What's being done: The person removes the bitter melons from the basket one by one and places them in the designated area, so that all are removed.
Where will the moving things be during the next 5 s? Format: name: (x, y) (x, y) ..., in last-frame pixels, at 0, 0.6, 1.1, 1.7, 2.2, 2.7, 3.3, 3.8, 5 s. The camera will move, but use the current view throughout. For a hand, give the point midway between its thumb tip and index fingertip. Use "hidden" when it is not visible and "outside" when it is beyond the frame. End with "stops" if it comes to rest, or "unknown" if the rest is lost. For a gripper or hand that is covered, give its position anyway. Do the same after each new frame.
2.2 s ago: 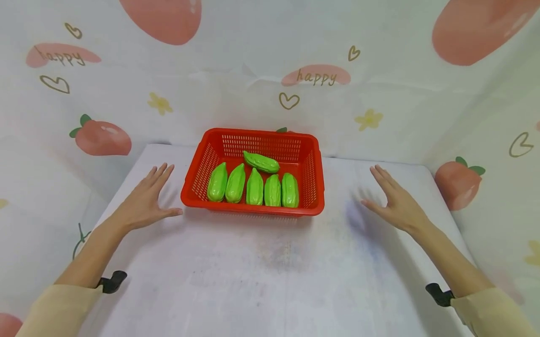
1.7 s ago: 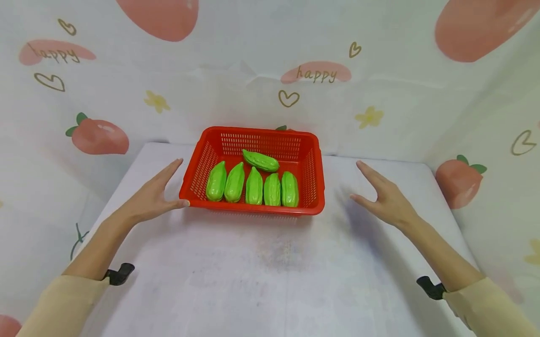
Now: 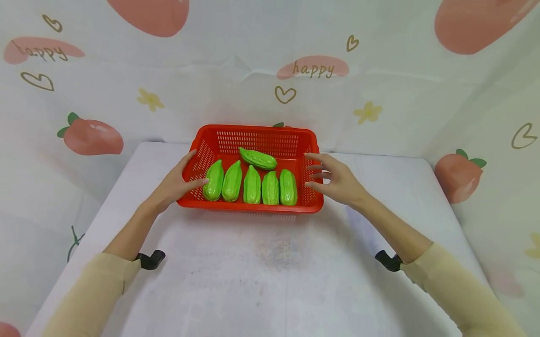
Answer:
green bitter melon: (288, 187) (288, 187) (288, 187) (288, 187) (285, 187) (281, 187) (281, 188) (281, 184) (293, 163)
right hand: (302, 170) (290, 169) (284, 171) (276, 174) (274, 177) (273, 182) (273, 181) (273, 174) (286, 154)

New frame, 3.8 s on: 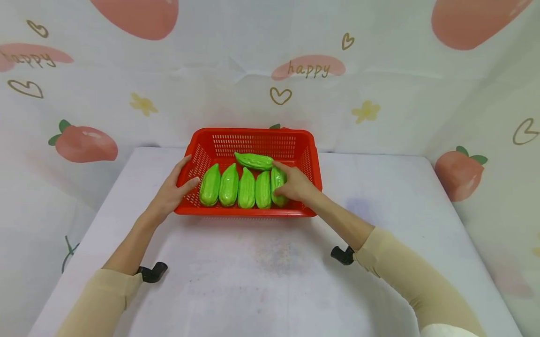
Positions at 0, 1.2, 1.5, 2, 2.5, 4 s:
green bitter melon: (278, 186) (290, 165) (299, 161) (316, 157) (327, 156) (341, 163)
right hand: (270, 176) (282, 157) (293, 153) (311, 149) (324, 148) (341, 156)

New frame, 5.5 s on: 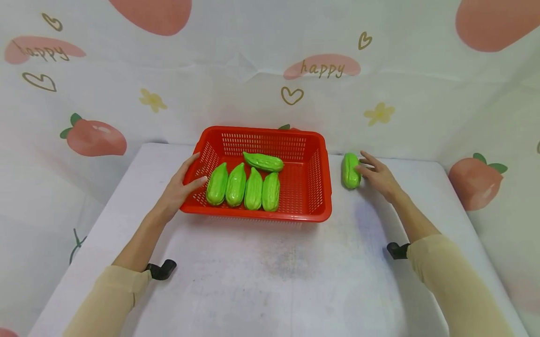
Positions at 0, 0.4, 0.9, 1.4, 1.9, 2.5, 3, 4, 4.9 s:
right hand: (358, 158) (366, 153) (366, 152) (353, 156) (340, 166) (323, 172) (310, 173) (280, 179) (271, 180)

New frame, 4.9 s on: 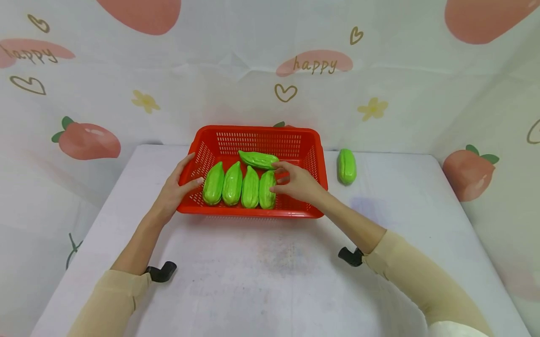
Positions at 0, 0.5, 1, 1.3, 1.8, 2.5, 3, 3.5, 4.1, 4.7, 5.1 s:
green bitter melon: (267, 190) (267, 190) (268, 190) (268, 190) (268, 191) (270, 188) (272, 182) (277, 173) (282, 164) (295, 156) (307, 151)
right hand: (268, 178) (265, 181) (261, 184) (260, 183) (258, 186) (260, 183) (263, 176) (267, 166) (274, 158) (288, 150) (301, 145)

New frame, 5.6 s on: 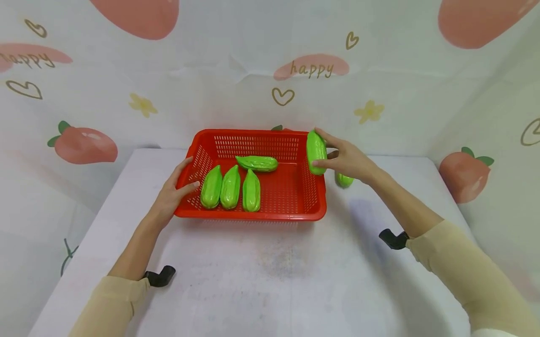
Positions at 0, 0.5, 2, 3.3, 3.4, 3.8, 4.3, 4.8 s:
green bitter melon: (316, 153) (330, 153) (363, 155) (364, 166) (362, 167) stops
right hand: (312, 145) (326, 146) (362, 146) (364, 160) (363, 161) (362, 163) (363, 162) (367, 159)

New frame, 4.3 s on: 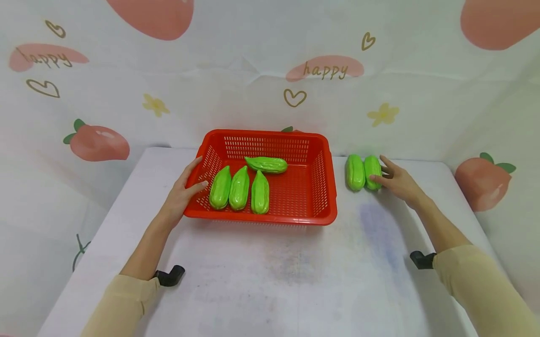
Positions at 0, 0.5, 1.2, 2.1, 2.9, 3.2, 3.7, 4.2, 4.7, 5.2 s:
right hand: (375, 165) (379, 162) (384, 155) (360, 162) (332, 167) (319, 167) (303, 171) (288, 175) (274, 178) (263, 183)

